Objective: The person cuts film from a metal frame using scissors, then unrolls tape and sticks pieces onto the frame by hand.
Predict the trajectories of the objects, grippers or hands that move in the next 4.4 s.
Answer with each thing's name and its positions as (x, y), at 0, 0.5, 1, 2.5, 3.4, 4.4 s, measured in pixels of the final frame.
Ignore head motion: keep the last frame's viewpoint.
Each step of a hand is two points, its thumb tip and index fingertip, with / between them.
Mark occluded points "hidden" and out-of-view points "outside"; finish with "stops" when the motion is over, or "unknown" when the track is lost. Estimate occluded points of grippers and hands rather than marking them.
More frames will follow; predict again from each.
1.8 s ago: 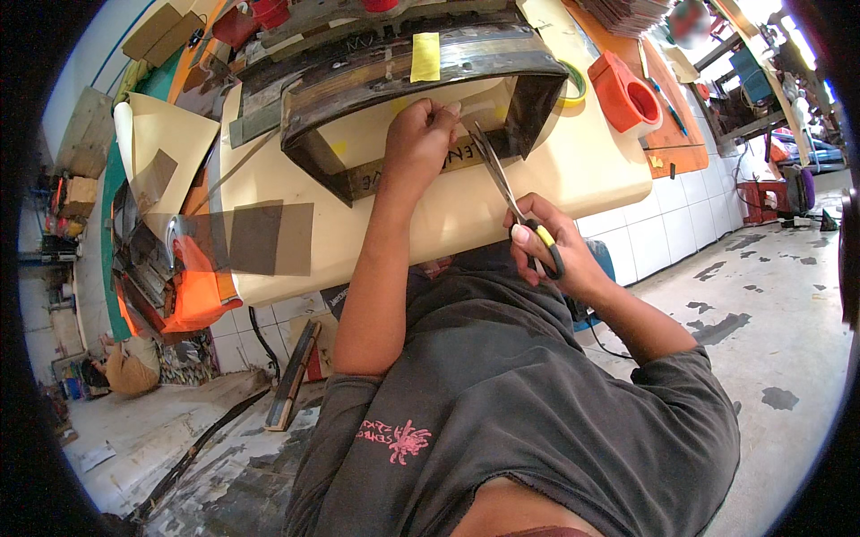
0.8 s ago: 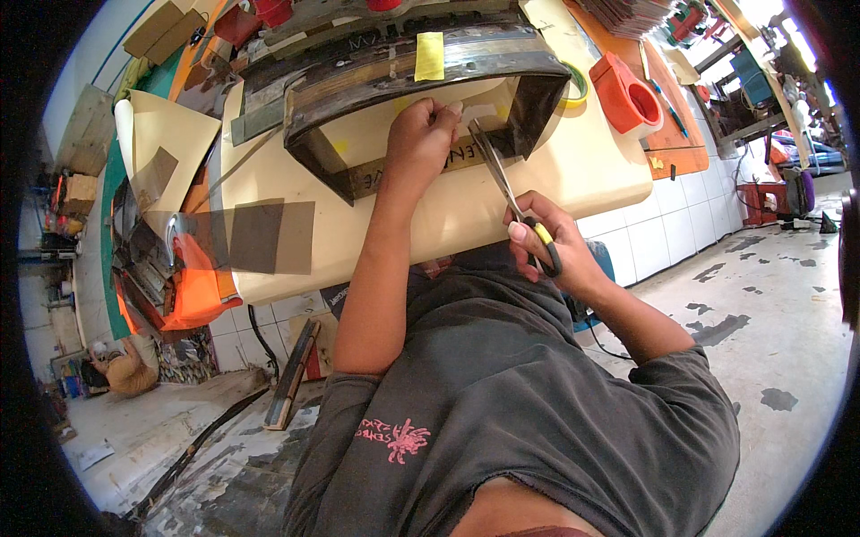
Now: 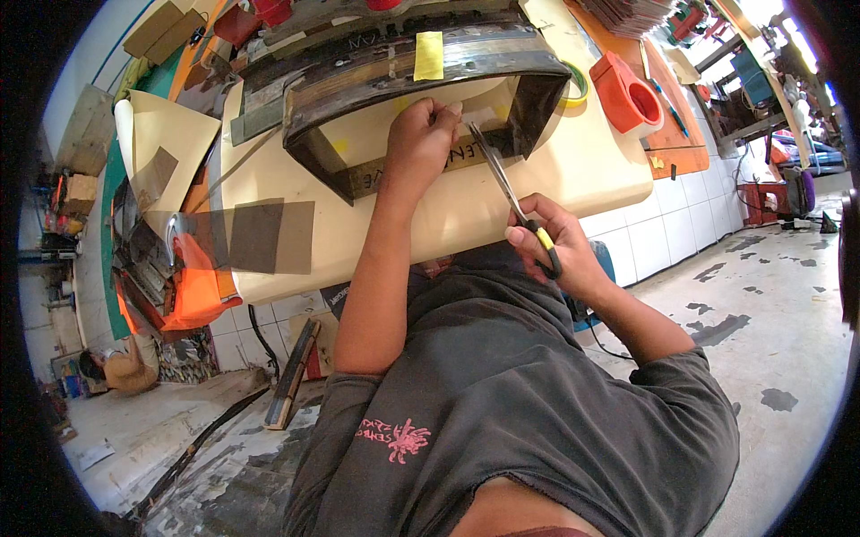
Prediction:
black and yellow scissors: (515, 207) (515, 207) (515, 206) (513, 196) (511, 190) (510, 183)
left hand: (459, 104)/(452, 131) (457, 104)/(452, 132) (459, 119)/(456, 131) (459, 126)/(458, 137) stops
right hand: (505, 230)/(512, 227) (505, 232)/(512, 226) (504, 233)/(513, 224) (503, 218)/(510, 215) (502, 212)/(509, 210) (501, 204)/(508, 205)

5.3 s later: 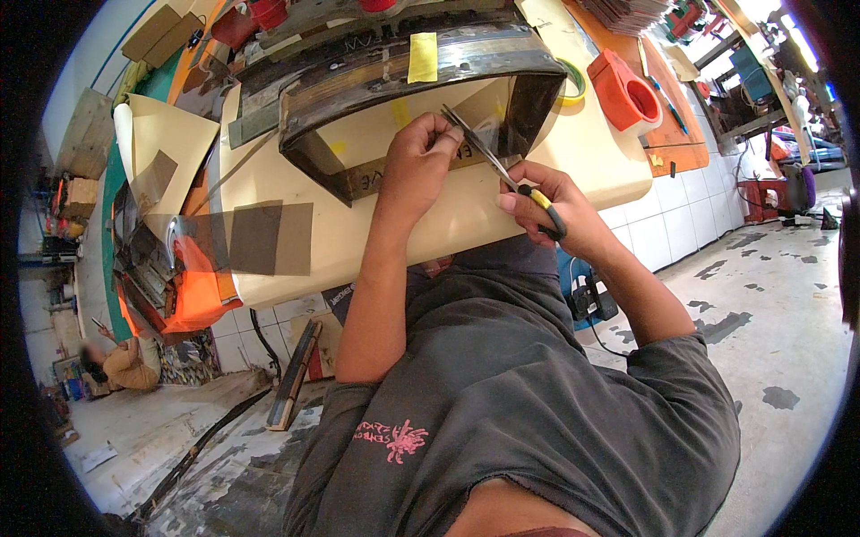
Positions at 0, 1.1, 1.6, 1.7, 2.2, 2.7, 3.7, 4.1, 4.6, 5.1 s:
black and yellow scissors: (507, 177) (506, 177) (507, 177) (508, 175) (506, 176) (504, 174) (503, 173) (497, 205) (498, 234) (503, 244)
tinted translucent film piece: (484, 111) (482, 113) (483, 113) (483, 112) (483, 114) (483, 114) (488, 115) (502, 121) (502, 121) (518, 135)
thin dark film sliver: hidden hidden hidden hidden hidden hidden hidden (430, 114) (449, 120) (427, 110)
left hand: (457, 132)/(454, 145) (456, 133)/(455, 143) (456, 133)/(453, 144) (458, 134)/(455, 144) (459, 137)/(456, 147) (460, 139)/(458, 147) (462, 141)/(459, 148) (418, 114)/(424, 124) (437, 115)/(439, 103) (479, 155)/(503, 139)
right hand: (499, 198)/(504, 200) (498, 197)/(504, 198) (500, 200)/(505, 199) (500, 198)/(505, 198) (499, 197)/(504, 197) (498, 194)/(504, 193) (495, 194)/(503, 191) (493, 232)/(505, 214) (505, 273)/(514, 232) (510, 281)/(512, 237)

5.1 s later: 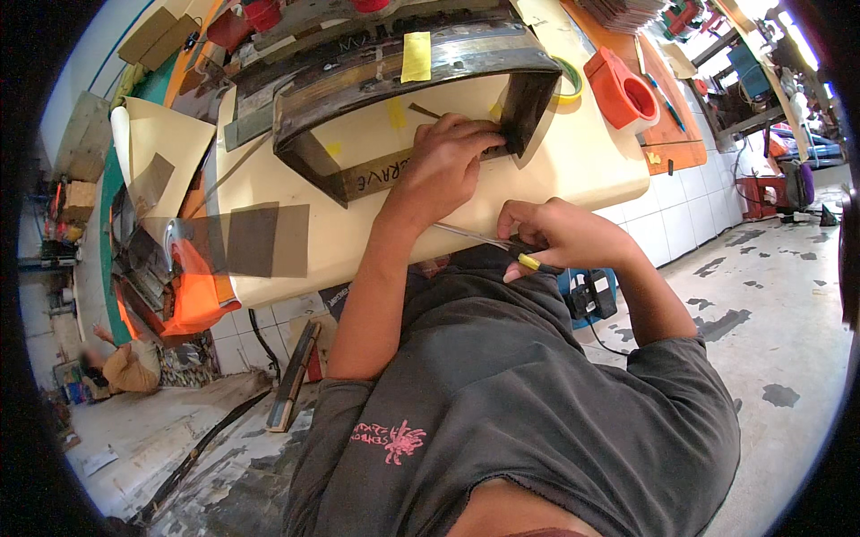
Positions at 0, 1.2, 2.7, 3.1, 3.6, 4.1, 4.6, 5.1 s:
black and yellow scissors: (500, 244) (496, 253) (601, 127) (607, 134) (606, 137) (641, 154) stops
tinted translucent film piece: (513, 134) (514, 133) (520, 129) (521, 127) (528, 123) stops
left hand: (475, 155)/(499, 138) (471, 158)/(504, 150) (515, 167)/(494, 113) (526, 167)/(493, 107) (519, 150)/(488, 94) (523, 145)/(494, 90) (531, 150)/(508, 90) (530, 144)/(510, 97)
right hand: (507, 281)/(509, 237) (521, 292)/(519, 246) (591, 145)/(616, 137) (600, 151)/(621, 142) (604, 144)/(617, 132) (524, 135)/(541, 132) (536, 134)/(551, 125) (533, 132)/(537, 125)

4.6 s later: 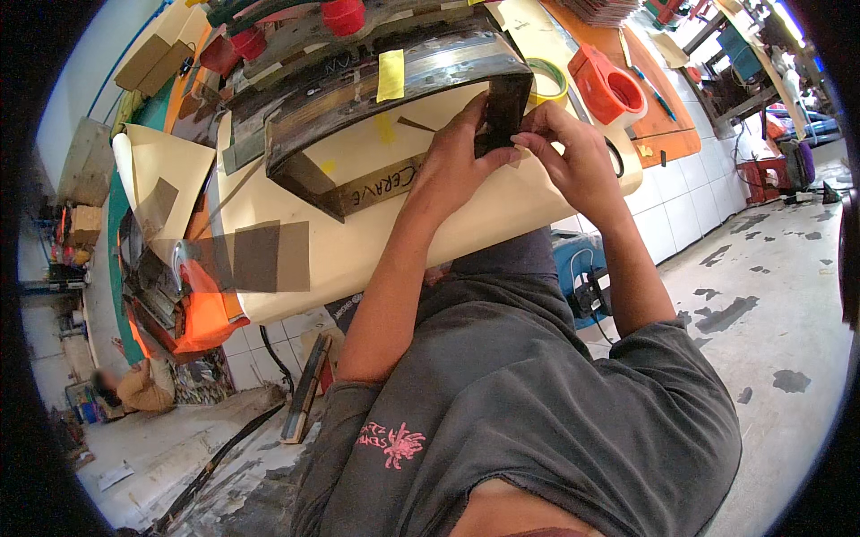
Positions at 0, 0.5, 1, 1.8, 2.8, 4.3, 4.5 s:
dark curved metal frame: (390, 85) (389, 84) (394, 94) (372, 116) (346, 139) (311, 102) (314, 103)
left hand: (519, 153)/(493, 96) (519, 147)/(495, 103) (520, 151)/(497, 97) (530, 173)/(495, 93) (428, 163)/(363, 65) (383, 74)/(355, 17) (376, 58)/(357, 12)
right hand: (522, 138)/(536, 127) (519, 136)/(524, 128) (514, 139)/(515, 64) (483, 184)/outside (444, 176)/(447, 38) (422, 72)/(426, 23) (422, 65)/(429, 23)

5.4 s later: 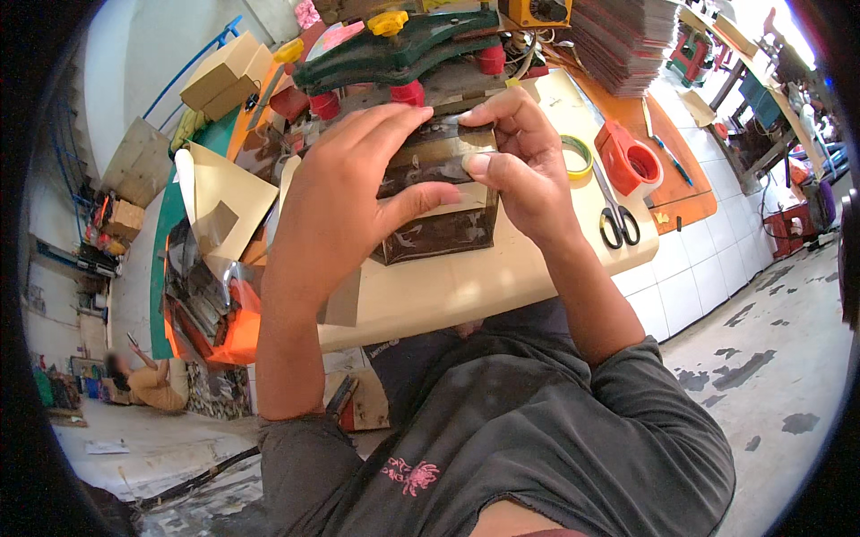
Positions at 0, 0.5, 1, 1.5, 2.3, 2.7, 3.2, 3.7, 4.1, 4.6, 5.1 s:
dark curved metal frame: (427, 175) (431, 165) (440, 160) (443, 162) (451, 167) stops
yellow tape roll: (575, 160) (575, 160) (575, 160) (575, 160) (566, 157) (569, 164) (609, 138) (577, 133) (552, 81) (534, 72) (551, 85)
left hand: (454, 195)/(423, 103) (449, 159)/(427, 103) (447, 153)/(422, 107) (443, 146)/(427, 104) (439, 141)/(438, 105) (438, 137)/(441, 107) (449, 132)/(442, 110) (447, 126)/(438, 109) (446, 129)/(436, 107) (447, 130)/(434, 115) (447, 127)/(433, 103)
right hand: (470, 157)/(477, 121) (472, 121)/(468, 103) (480, 129)/(458, 86) (474, 130)/(458, 97) (556, 158)/(567, 150) (566, 185)/(570, 173) (604, 162)/(611, 158) (628, 152)/(593, 149) (570, 119)/(549, 108) (529, 131)/(532, 109) (607, 89)/(582, 130)

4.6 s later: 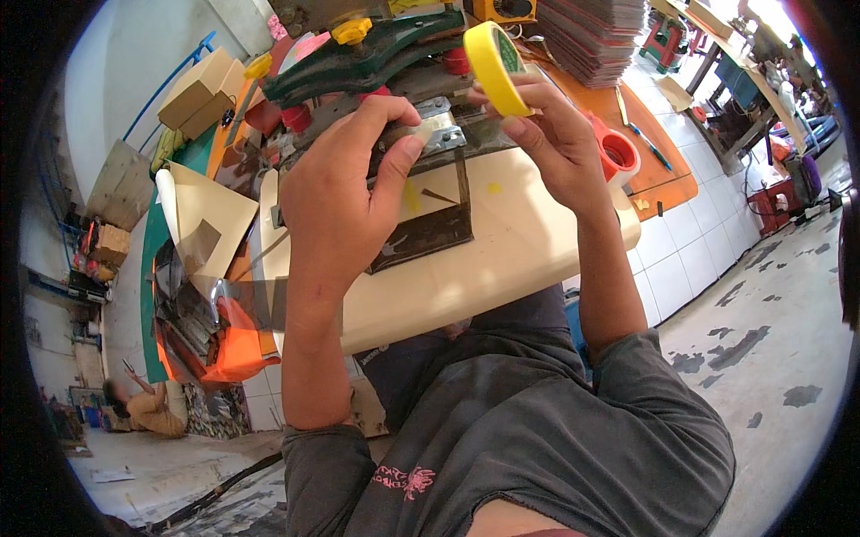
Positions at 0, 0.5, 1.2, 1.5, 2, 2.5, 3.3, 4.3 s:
yellow tape roll: (499, 70) (518, 81) (531, 77) (522, 83) (449, 74) (434, 76) (440, 87) (431, 80)
left hand: (414, 135)/(400, 121) (414, 132)/(399, 109) (414, 133)/(411, 112) (418, 135)/(417, 114) (417, 134)/(404, 55) (419, 136)/(400, 111) (417, 140)/(398, 111) (418, 144)/(413, 118)
right hand: (497, 129)/(499, 106) (574, 80)/(552, 124) (545, 104)/(524, 76) (548, 86)/(525, 86) (474, 95)/(453, 74) (465, 124)/(463, 82) (477, 113)/(440, 51) (490, 99)/(444, 26)

